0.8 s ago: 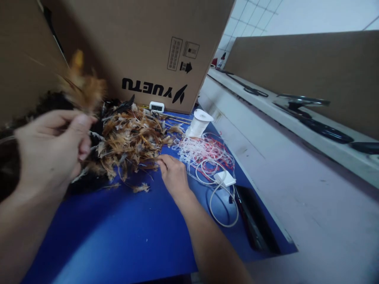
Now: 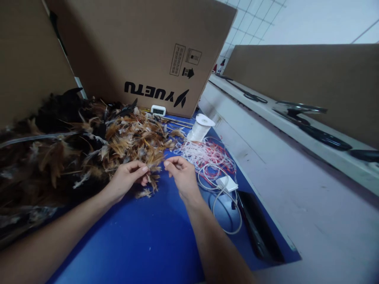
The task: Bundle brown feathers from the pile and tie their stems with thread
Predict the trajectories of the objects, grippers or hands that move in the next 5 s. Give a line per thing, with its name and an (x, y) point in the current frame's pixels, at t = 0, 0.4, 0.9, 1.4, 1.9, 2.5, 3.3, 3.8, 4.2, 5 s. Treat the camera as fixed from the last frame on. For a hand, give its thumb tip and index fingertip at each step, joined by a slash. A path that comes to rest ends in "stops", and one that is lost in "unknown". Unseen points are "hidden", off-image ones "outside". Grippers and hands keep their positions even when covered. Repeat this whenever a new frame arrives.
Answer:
small bunch of brown feathers: (152, 158) (148, 151) (157, 163) (154, 158) (155, 161) (158, 162) (157, 162) (157, 161) (144, 152) (144, 152)
left hand: (150, 168)/(148, 173) (145, 161)/(145, 163) (154, 169)/(153, 175) (154, 169)/(154, 178) (155, 173)/(156, 182) (156, 175)/(157, 183) (154, 172)/(152, 179) (152, 172)/(150, 178) (145, 161)/(144, 164) (147, 163)/(148, 167)
right hand: (166, 162)/(166, 163) (167, 161)/(167, 160) (155, 172)/(155, 173) (161, 165)/(164, 168) (160, 168)/(164, 169) (159, 170)/(161, 169) (158, 174)/(161, 169) (158, 173)/(161, 167) (161, 176)/(159, 174) (165, 165)/(167, 163)

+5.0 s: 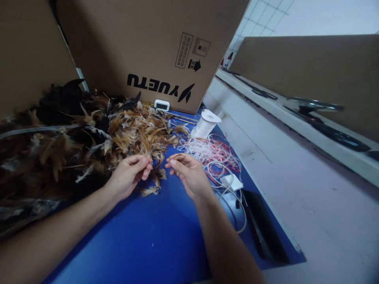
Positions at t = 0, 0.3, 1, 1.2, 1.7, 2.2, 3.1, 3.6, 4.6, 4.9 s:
small bunch of brown feathers: (148, 148) (157, 155) (160, 159) (160, 158) (163, 160) (163, 159) (167, 165) (162, 161) stops
left hand: (151, 159)/(151, 163) (157, 168)/(157, 174) (159, 170)/(159, 177) (158, 171)/(158, 179) (159, 171)/(158, 177) (157, 172)/(156, 176) (164, 179)/(162, 183) (159, 172)/(158, 175) (161, 175)/(161, 178) (162, 175)/(162, 178)
right hand: (170, 162)/(172, 159) (166, 166)/(168, 162) (160, 171)/(162, 167) (160, 172)/(162, 169) (161, 172)/(165, 167) (160, 175)/(163, 164) (191, 164)/(191, 167) (195, 160)/(193, 163) (217, 167)/(218, 145) (216, 165)/(215, 158)

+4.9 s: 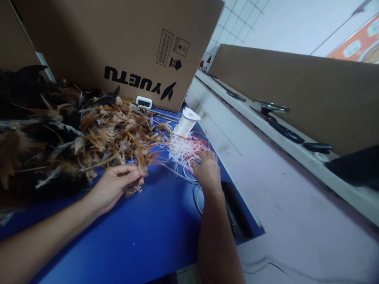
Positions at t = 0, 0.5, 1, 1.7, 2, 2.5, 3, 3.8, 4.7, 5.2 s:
small bunch of brown feathers: (145, 159) (145, 159) (147, 148) (164, 139) (167, 141) (166, 142) (168, 145) (176, 178) (172, 152) (169, 164)
short white tying thread: hidden (180, 162) (176, 167) (185, 164) (170, 160) (170, 161) (170, 160) (169, 169) (162, 160) (165, 161)
left hand: (142, 173)/(142, 175) (143, 173)/(142, 176) (146, 166)/(145, 171) (166, 154)/(164, 156) (168, 157)/(168, 159) (166, 157)/(165, 158) (165, 159)/(164, 161) (165, 175)/(168, 183) (159, 157)/(162, 160) (158, 168)/(165, 171)
right hand: (196, 160)/(195, 154) (181, 164)/(179, 167) (182, 165)/(184, 159) (187, 165)/(186, 162) (174, 160)/(172, 158) (174, 164)/(173, 165) (177, 161)/(174, 161) (172, 166)/(169, 169) (166, 162)/(162, 163) (170, 162)/(167, 164)

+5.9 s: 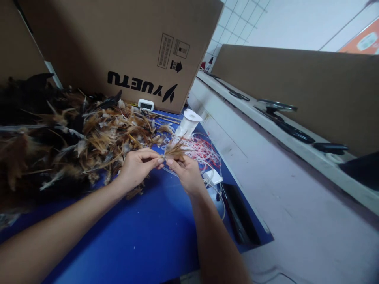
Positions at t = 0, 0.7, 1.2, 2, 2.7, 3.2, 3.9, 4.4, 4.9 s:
small bunch of brown feathers: (174, 153) (176, 152) (175, 154) (172, 155) (170, 160) (169, 159) (168, 166) (171, 168) (172, 173)
short white tying thread: (165, 159) (166, 162) (168, 163) (166, 164) (165, 165) (164, 164) (165, 164) (168, 165) (168, 167)
left hand: (163, 160)/(164, 164) (165, 161)/(167, 168) (167, 157)/(168, 169) (166, 158)/(165, 160) (163, 163)/(163, 164) (163, 159)/(161, 161) (164, 159)/(161, 159) (170, 166)/(165, 164) (174, 168)/(168, 165)
right hand: (167, 160)/(167, 159) (169, 158)/(173, 160) (171, 159)/(175, 161) (170, 162)/(174, 164) (166, 166)/(169, 166) (167, 162)/(169, 166) (169, 163)/(167, 161) (172, 164)/(172, 161) (174, 166)/(174, 166)

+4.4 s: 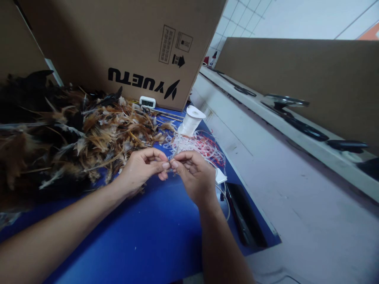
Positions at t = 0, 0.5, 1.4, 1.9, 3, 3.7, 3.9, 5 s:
small bunch of brown feathers: (172, 166) (174, 172) (170, 183) (174, 177) (173, 169) (174, 167) (175, 167) (176, 172)
short white tying thread: (170, 164) (170, 166) (166, 174) (170, 169) stops
left hand: (172, 165)/(166, 163) (176, 167)/(169, 164) (172, 175)/(171, 173) (172, 172)/(169, 169) (170, 164)/(167, 166) (169, 168)/(164, 165) (169, 167)/(165, 166) (166, 166)/(169, 166)
right hand: (174, 162)/(174, 159) (176, 164)/(176, 165) (173, 172)/(165, 177) (175, 168)/(167, 163) (173, 168)/(170, 173) (174, 166)/(169, 159) (173, 166)/(170, 163) (173, 169)/(172, 170)

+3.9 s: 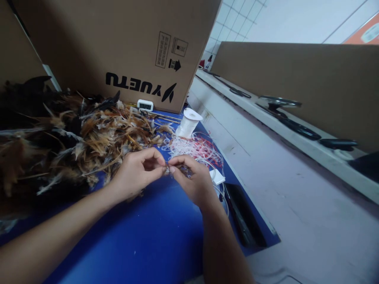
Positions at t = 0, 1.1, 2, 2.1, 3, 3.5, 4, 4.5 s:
small bunch of brown feathers: (174, 169) (174, 174) (176, 183) (176, 183) (178, 156) (162, 145) outside outside
short white tying thread: (168, 169) (169, 170) (167, 171) (167, 170) (166, 163) (154, 156) hidden hidden
left hand: (168, 170)/(163, 168) (165, 168)/(167, 169) (161, 167)/(163, 165) (161, 167)/(163, 164) (168, 165)/(165, 174) (155, 157)/(150, 162) outside outside
right hand: (171, 168)/(168, 165) (172, 171)/(170, 172) (175, 175)/(173, 175) (175, 174)/(172, 174) (180, 160)/(182, 151) (172, 163)/(172, 160) (136, 193)/(134, 191) (135, 192)/(136, 194)

